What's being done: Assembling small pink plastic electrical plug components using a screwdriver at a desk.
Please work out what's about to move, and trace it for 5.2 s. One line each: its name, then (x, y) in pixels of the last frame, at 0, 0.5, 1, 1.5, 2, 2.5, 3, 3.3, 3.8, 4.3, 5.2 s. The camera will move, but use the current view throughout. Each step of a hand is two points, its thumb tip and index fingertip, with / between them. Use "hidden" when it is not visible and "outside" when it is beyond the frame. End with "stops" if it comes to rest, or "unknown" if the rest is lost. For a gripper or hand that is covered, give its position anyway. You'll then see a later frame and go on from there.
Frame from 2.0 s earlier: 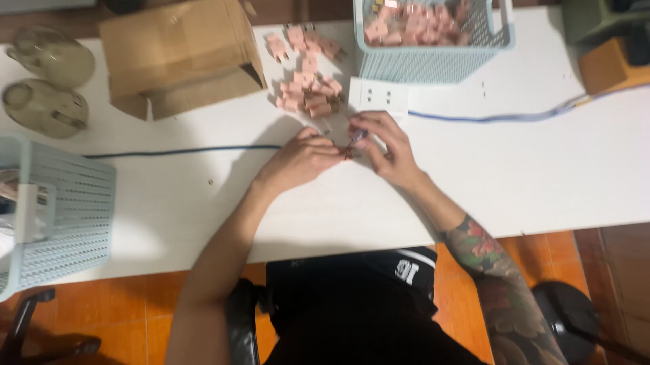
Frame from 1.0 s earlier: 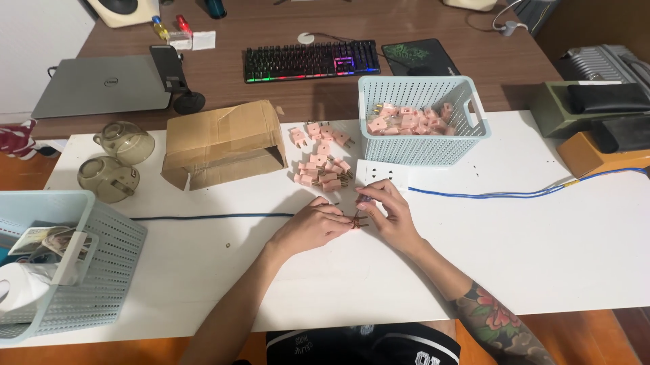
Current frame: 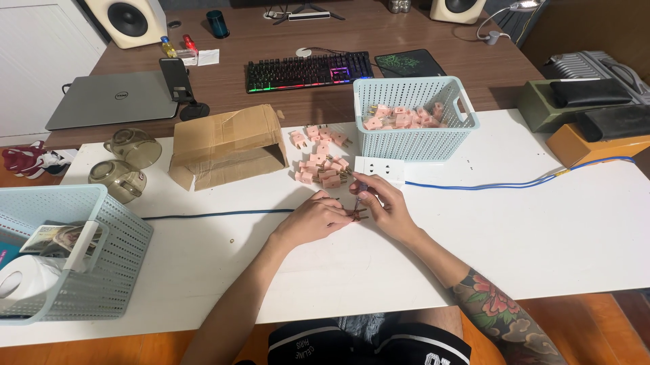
clear purple screwdriver: (361, 191) (359, 187) (361, 187) (362, 194) (359, 195) (360, 196) (358, 199) (362, 197) (361, 198) (361, 199) (378, 203)
right hand: (360, 195)/(353, 174) (358, 192)/(353, 173) (358, 192)/(353, 171) (357, 199)/(354, 179) (357, 200)/(353, 180) (357, 201)/(353, 181) (354, 206)/(349, 185) (357, 203)/(353, 187) (364, 196)/(353, 183) (364, 198)/(356, 188) (357, 209)/(363, 204)

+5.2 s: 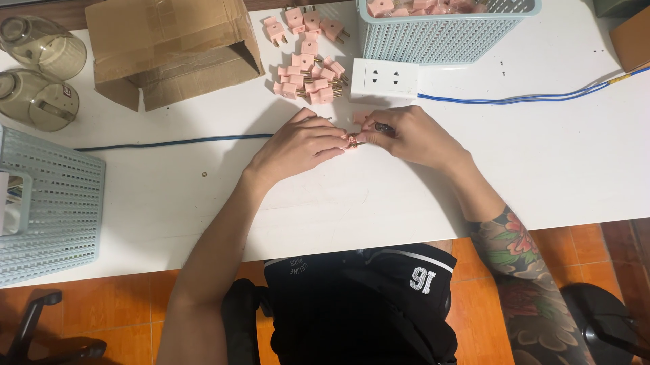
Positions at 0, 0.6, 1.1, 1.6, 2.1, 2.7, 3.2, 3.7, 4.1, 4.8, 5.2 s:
clear purple screwdriver: (384, 129) (373, 137) (372, 133) (371, 133) (373, 137) (377, 134) (375, 133) (374, 133) (371, 137) (374, 134) (376, 135)
dark blue cable: (192, 140) (192, 140) (192, 140) (192, 140) (192, 140) (188, 142) (191, 141) (191, 141) (189, 141) (187, 142) (179, 142)
left hand: (344, 151)/(347, 148) (343, 151)/(342, 148) (342, 150)/(340, 145) (341, 149)/(341, 144) (341, 148)/(342, 144) (339, 152)/(340, 130) (333, 143)/(338, 131) (339, 149)/(338, 127) (339, 147)/(335, 133) (333, 139)/(342, 123) (310, 140)/(318, 121)
right hand: (357, 137)/(364, 129) (347, 147)/(356, 137) (349, 136)/(357, 128) (351, 137)/(359, 130) (350, 140)/(353, 133) (353, 146)/(356, 124) (355, 148)/(357, 128) (351, 143)/(356, 129) (350, 144)/(352, 136) (355, 145)/(356, 127) (357, 145)/(358, 127)

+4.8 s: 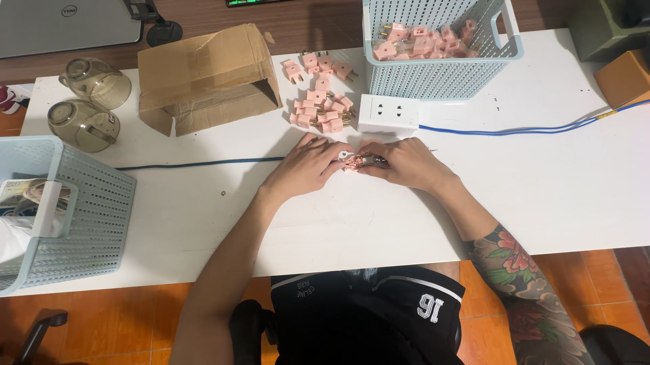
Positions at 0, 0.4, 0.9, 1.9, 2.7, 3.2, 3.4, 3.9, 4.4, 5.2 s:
clear purple screwdriver: (380, 160) (382, 161) (381, 162) (390, 129) (385, 136) (379, 141) (378, 141) (376, 143) (378, 139) (377, 144)
dark blue cable: (213, 162) (205, 163) (198, 162) (213, 162) stops
left hand: (342, 163)/(351, 150) (321, 164)/(328, 147) (323, 154)/(326, 136) (363, 171)/(361, 155) (363, 175)/(360, 161) stops
right hand: (362, 170)/(363, 154) (364, 170)/(365, 154) (364, 173)/(367, 154) (377, 136)/(375, 124) (385, 138)/(384, 118) (379, 142)/(374, 124) (378, 143)/(372, 124) (371, 152)/(371, 130) stops

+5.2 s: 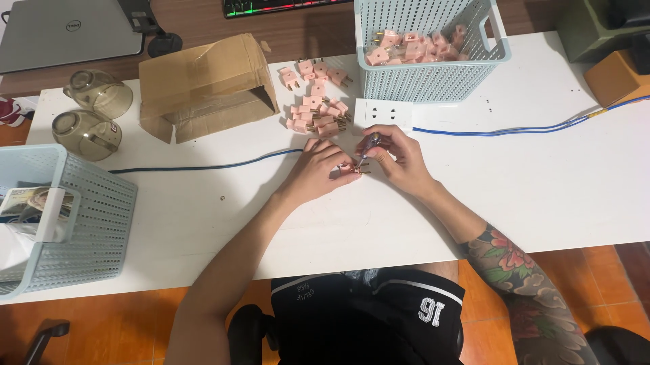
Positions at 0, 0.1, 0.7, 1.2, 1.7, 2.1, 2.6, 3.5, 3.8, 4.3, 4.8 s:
clear purple screwdriver: (370, 146) (369, 146) (364, 147) (365, 148) (365, 148) (366, 151) (365, 152) (371, 143) (391, 142) (384, 149) (374, 167)
pink plug cover: (365, 148) (365, 148) (365, 148) (365, 148) (365, 148) (365, 148) (365, 148) (365, 148) (366, 150) (362, 149) (351, 169)
left hand: (358, 178)/(351, 165) (358, 178)/(351, 165) (359, 178)/(347, 166) (358, 177)/(350, 165) (358, 177)/(349, 165) (357, 177)/(348, 166) (358, 178)/(348, 165) (359, 180)/(349, 168) (349, 186)/(342, 164) (342, 182)/(336, 168) (342, 181)/(337, 168)
right hand: (365, 151)/(364, 131) (365, 152)/(364, 132) (363, 150)/(360, 128) (362, 152)/(359, 131) (365, 146)/(356, 132) (361, 156)/(360, 138) (366, 149)/(355, 136) (380, 140)/(378, 125) (374, 142)/(373, 128) (358, 157)/(368, 142) (356, 179)/(357, 161)

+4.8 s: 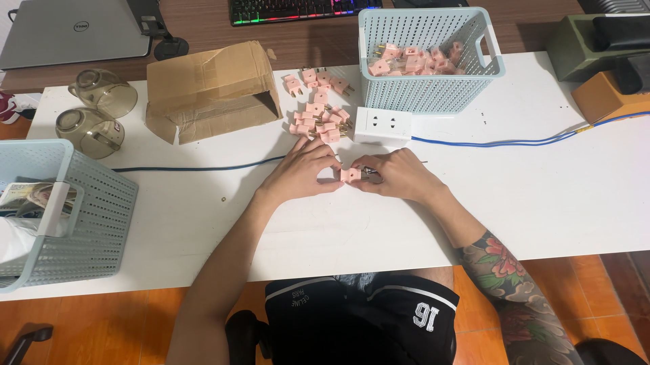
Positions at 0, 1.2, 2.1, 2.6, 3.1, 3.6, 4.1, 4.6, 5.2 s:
clear purple screwdriver: (373, 172) (367, 170) (357, 165) (354, 166) (366, 157) (376, 152) (375, 152) (373, 141) (364, 154)
pink plug body with prongs: (350, 176) (347, 169) (326, 130) (330, 133) (340, 148) (348, 152) (349, 153) (342, 150) (321, 123)
pink plug cover: (350, 174) (347, 167) (325, 128) (329, 132) (340, 147) (348, 151) (349, 152) (342, 151) (321, 123)
left hand: (342, 185)/(337, 173) (350, 175)/(348, 165) (322, 133)/(320, 117) (325, 135)/(324, 119) (340, 152)/(345, 136) (344, 157)/(349, 141) (345, 159)/(350, 138) (340, 152)/(345, 139) (316, 129)/(315, 115)
right hand: (355, 184)/(357, 166) (352, 179)/(355, 159) (344, 162)/(342, 159) (343, 165)/(345, 161) (353, 157)/(355, 150) (353, 155)/(357, 141) (353, 155)/(358, 144) (344, 142)/(345, 147) (351, 151)/(348, 143)

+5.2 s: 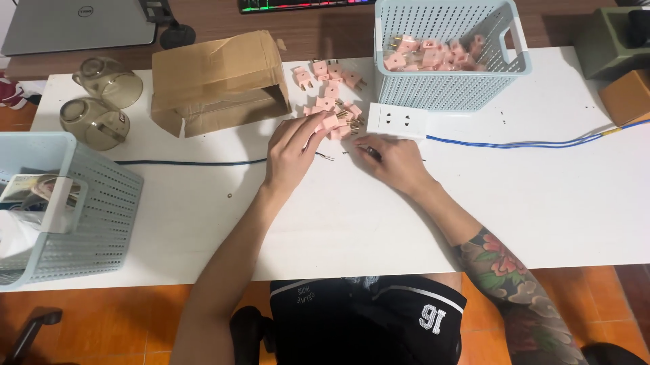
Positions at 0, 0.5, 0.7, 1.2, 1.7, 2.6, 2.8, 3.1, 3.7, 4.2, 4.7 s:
clear purple screwdriver: (374, 153) (364, 159) (365, 157) (370, 152) (371, 153) (374, 150) (372, 149) (377, 147) (394, 124) (358, 134) (359, 137)
pink plug body with prongs: (331, 122) (331, 119) (332, 119) (343, 129) (351, 139) (349, 138) (349, 137) (349, 138) (322, 111) stops
pink plug cover: (331, 122) (331, 119) (332, 119) (343, 129) (351, 139) (349, 138) (349, 137) (349, 138) (322, 113) stops
left hand: (325, 128)/(325, 113) (325, 128)/(326, 111) (330, 128)/(325, 112) (341, 139)/(341, 126) (352, 148)/(356, 135) (353, 148)/(354, 138) (353, 148)/(353, 137) (354, 149)/(354, 137) (321, 122)/(321, 113) stops
right hand: (361, 150)/(358, 141) (350, 155)/(347, 148) (349, 158)/(347, 152) (358, 149)/(356, 143) (357, 149)/(356, 144) (358, 145)/(357, 141) (359, 147)/(358, 140) (359, 144)/(360, 136) (380, 126)/(386, 115) (360, 140)/(360, 130) (359, 140)/(360, 131)

